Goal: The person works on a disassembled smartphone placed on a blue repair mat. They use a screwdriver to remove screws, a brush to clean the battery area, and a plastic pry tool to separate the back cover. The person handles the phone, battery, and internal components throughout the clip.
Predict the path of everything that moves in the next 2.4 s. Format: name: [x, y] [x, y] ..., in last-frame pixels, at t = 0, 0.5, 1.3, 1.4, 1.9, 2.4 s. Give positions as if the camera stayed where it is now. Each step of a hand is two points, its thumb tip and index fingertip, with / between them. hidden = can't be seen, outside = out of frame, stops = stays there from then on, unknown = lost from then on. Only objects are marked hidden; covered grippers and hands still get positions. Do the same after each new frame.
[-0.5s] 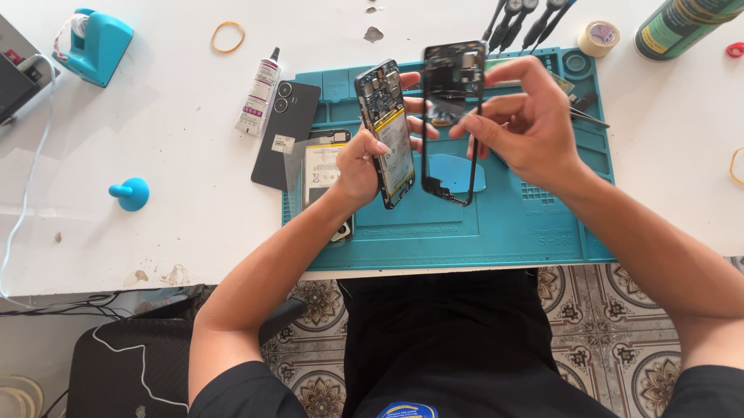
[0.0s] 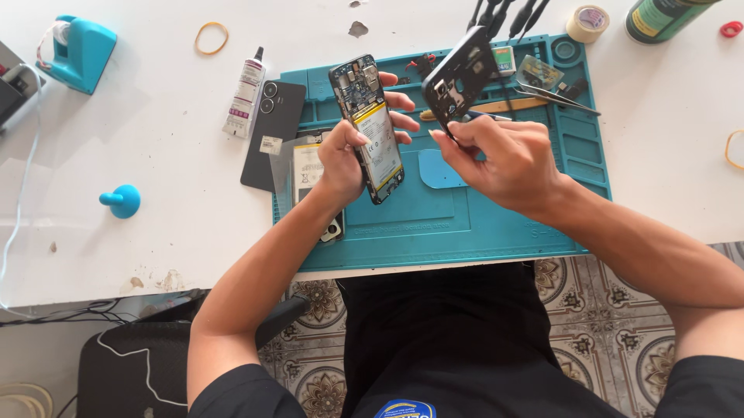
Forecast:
black phone midframe: [477, 93] [479, 98] [475, 99] [453, 89] [455, 110] [450, 104]
left hand: [358, 137]/[391, 79] [352, 143]/[395, 78] [351, 147]/[399, 82] [350, 144]/[396, 81] [349, 141]/[395, 79] [351, 136]/[392, 96]
right hand: [437, 137]/[459, 136] [441, 129]/[465, 142] [437, 131]/[455, 129] [444, 117]/[457, 113] [489, 77]/[500, 83] [483, 78]/[496, 79]

